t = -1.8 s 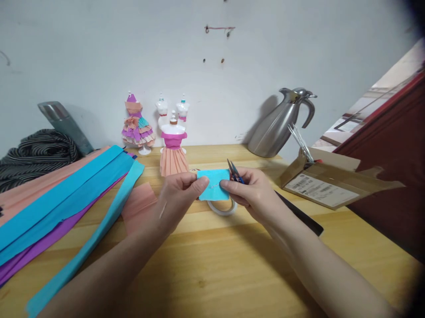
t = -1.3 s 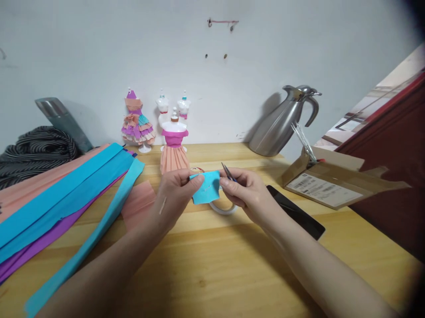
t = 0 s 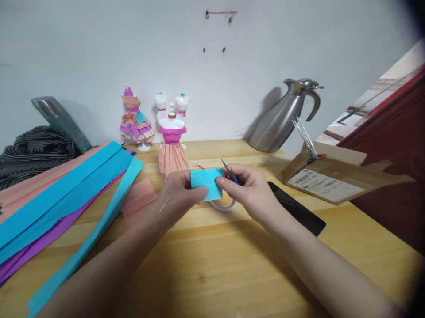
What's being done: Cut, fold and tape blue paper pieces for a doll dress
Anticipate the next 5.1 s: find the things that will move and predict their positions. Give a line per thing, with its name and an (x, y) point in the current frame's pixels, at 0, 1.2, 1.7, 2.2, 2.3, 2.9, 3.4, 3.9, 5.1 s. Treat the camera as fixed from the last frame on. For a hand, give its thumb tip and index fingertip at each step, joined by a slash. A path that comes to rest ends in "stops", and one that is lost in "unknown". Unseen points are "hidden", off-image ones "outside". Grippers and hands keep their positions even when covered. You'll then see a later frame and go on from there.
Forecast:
small blue paper piece: (207, 184) (200, 173) (201, 174) (202, 173) (203, 173) (203, 173) (203, 173) (203, 171) (206, 175)
blue-handled thread snips: (232, 175) (230, 184) (229, 187) (229, 188) (229, 187) (228, 186) (230, 187) (231, 187) (228, 190)
left hand: (211, 193)/(207, 194) (210, 182)/(204, 191) (210, 181)/(211, 186) (210, 182)/(212, 190) (210, 183)/(210, 194) (210, 183)/(211, 190) (209, 181)/(214, 188) (209, 181)/(210, 191) (198, 183)/(210, 180)
right hand: (217, 179)/(225, 187) (224, 187)/(219, 192) (222, 189)/(218, 193) (222, 190)/(219, 194) (222, 190)/(219, 193) (223, 186)/(219, 186) (221, 187)/(217, 195) (222, 187)/(219, 197) (212, 187)/(206, 192)

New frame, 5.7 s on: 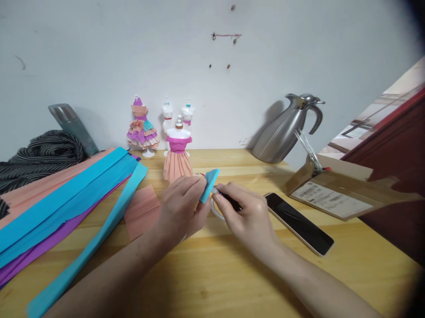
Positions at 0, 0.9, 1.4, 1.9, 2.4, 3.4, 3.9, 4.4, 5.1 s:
small blue paper piece: (209, 185) (209, 183) (208, 181) (207, 181) (207, 182) (197, 168) (203, 174) (206, 182) (209, 188)
blue-handled thread snips: (228, 198) (226, 196) (221, 204) (223, 193) (221, 194) (205, 180) (212, 184) (225, 192) (230, 200)
left hand: (206, 191)/(214, 188) (206, 191)/(211, 190) (202, 190)/(209, 194) (203, 190)/(209, 193) (202, 191)/(207, 197) (189, 178)/(197, 181) (193, 182)/(203, 180) (191, 182)/(206, 172) (193, 187)/(207, 175)
right hand: (215, 195)/(209, 196) (215, 194)/(210, 196) (213, 190)/(216, 206) (212, 192)/(210, 197) (209, 192)/(210, 200) (201, 179)/(207, 177) (208, 185)/(202, 162) (211, 189)/(206, 179) (214, 194)/(210, 183)

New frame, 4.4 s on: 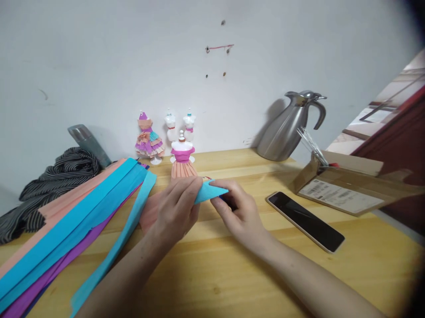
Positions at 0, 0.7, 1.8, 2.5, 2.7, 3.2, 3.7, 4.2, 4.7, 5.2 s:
small blue paper piece: (209, 192) (212, 197) (207, 188) (206, 186) (204, 187) (204, 188) (205, 192) (196, 187) (204, 191) (213, 200)
blue-handled thread snips: (227, 200) (231, 207) (225, 199) (218, 195) (215, 197) (214, 197) (213, 198) (210, 200) (239, 197) (229, 190)
left hand: (197, 192)/(208, 184) (198, 197)/(209, 188) (197, 192)/(204, 194) (204, 189)/(202, 195) (202, 189)/(198, 194) (200, 192)/(204, 190) (202, 193)/(203, 192) (189, 188)/(194, 190) (206, 194)/(209, 192) (216, 204)/(213, 187)
right hand: (215, 197)/(210, 188) (217, 202)/(212, 194) (217, 201)/(217, 179) (213, 190)/(219, 188) (212, 192)/(217, 191) (211, 193)/(216, 193) (208, 197)/(214, 193) (206, 196)/(207, 191) (227, 200)/(222, 191) (216, 199)/(223, 190)

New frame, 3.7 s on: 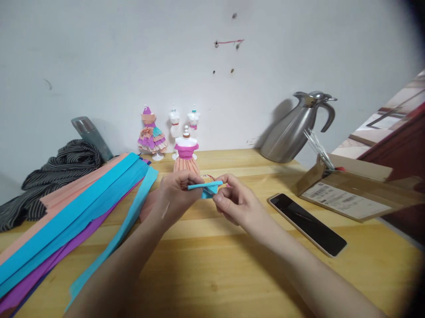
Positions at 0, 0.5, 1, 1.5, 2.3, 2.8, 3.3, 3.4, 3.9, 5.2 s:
small blue paper piece: (208, 188) (199, 183) (207, 187) (216, 197) (216, 197) (219, 198) (223, 193) (227, 191) (217, 202) (216, 198)
blue-handled thread snips: (216, 195) (213, 197) (244, 194) (233, 188) (231, 186) (231, 187) (234, 177) (239, 177) (234, 191) (230, 188)
left hand: (205, 190)/(206, 189) (191, 184)/(197, 186) (209, 190)/(212, 189) (218, 202)/(216, 184) (218, 202)/(219, 199) (219, 203)/(217, 198) (222, 203)/(218, 201) (225, 202)/(219, 200) (220, 209)/(212, 204) (219, 202)/(216, 197)
right hand: (211, 194)/(217, 190) (209, 193)/(210, 188) (230, 198)/(226, 188) (219, 196)/(226, 187) (221, 199)/(220, 156) (220, 198)/(225, 152) (227, 195)/(223, 156) (229, 194)/(225, 155) (220, 203)/(217, 160) (222, 199)/(214, 167)

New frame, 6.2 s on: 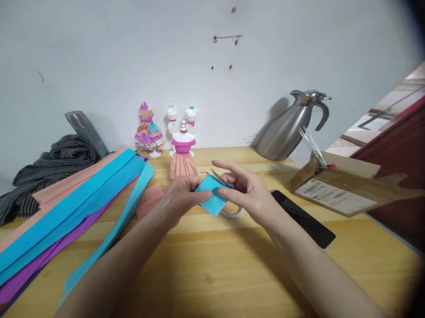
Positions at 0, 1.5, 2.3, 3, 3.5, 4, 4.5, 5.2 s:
small blue paper piece: (213, 194) (195, 224) (193, 218) (197, 219) (198, 220) (198, 218) (198, 205) (200, 191)
blue-handled thread snips: (225, 182) (207, 218) (211, 226) (208, 228) (211, 231) (211, 238) (212, 219) (214, 205)
left hand: (220, 194)/(212, 196) (196, 223)/(195, 223) (195, 221)/(193, 224) (192, 225)/(195, 230) (190, 226)/(198, 230) (190, 226)/(198, 228) (193, 215)/(198, 218) (192, 199)/(199, 202)
right hand: (217, 189)/(210, 164) (204, 220)/(203, 219) (207, 228)/(202, 225) (200, 230)/(203, 233) (203, 231)/(204, 235) (200, 228)/(203, 232) (207, 218)/(205, 220) (204, 204)/(204, 206)

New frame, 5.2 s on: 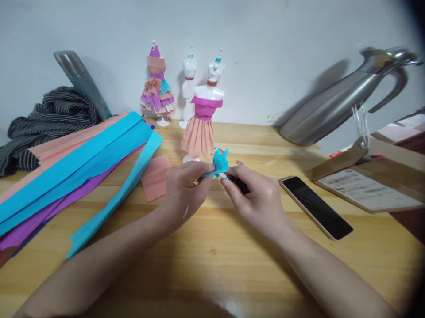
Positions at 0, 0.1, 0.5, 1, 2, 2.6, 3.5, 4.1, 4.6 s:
small blue paper piece: (220, 164) (222, 164) (222, 166) (222, 166) (225, 170) (231, 168) (222, 180) (217, 188) (226, 184)
blue-handled thread snips: (236, 182) (233, 180) (236, 183) (236, 191) (240, 186) (238, 195) (234, 199) (237, 193) (247, 192)
left hand: (209, 172)/(217, 176) (209, 173)/(218, 176) (208, 174)/(217, 177) (209, 174)/(218, 178) (213, 178)/(215, 182) (224, 191)/(223, 182) (213, 174)/(214, 183) (212, 182)/(210, 199) (210, 176)/(222, 183)
right hand: (224, 179)/(222, 182) (223, 179)/(226, 183) (224, 180)/(226, 184) (227, 180)/(225, 185) (224, 183)/(222, 180) (234, 182)/(224, 187) (232, 187)/(221, 195) (227, 192)/(214, 198) (233, 188)/(220, 195)

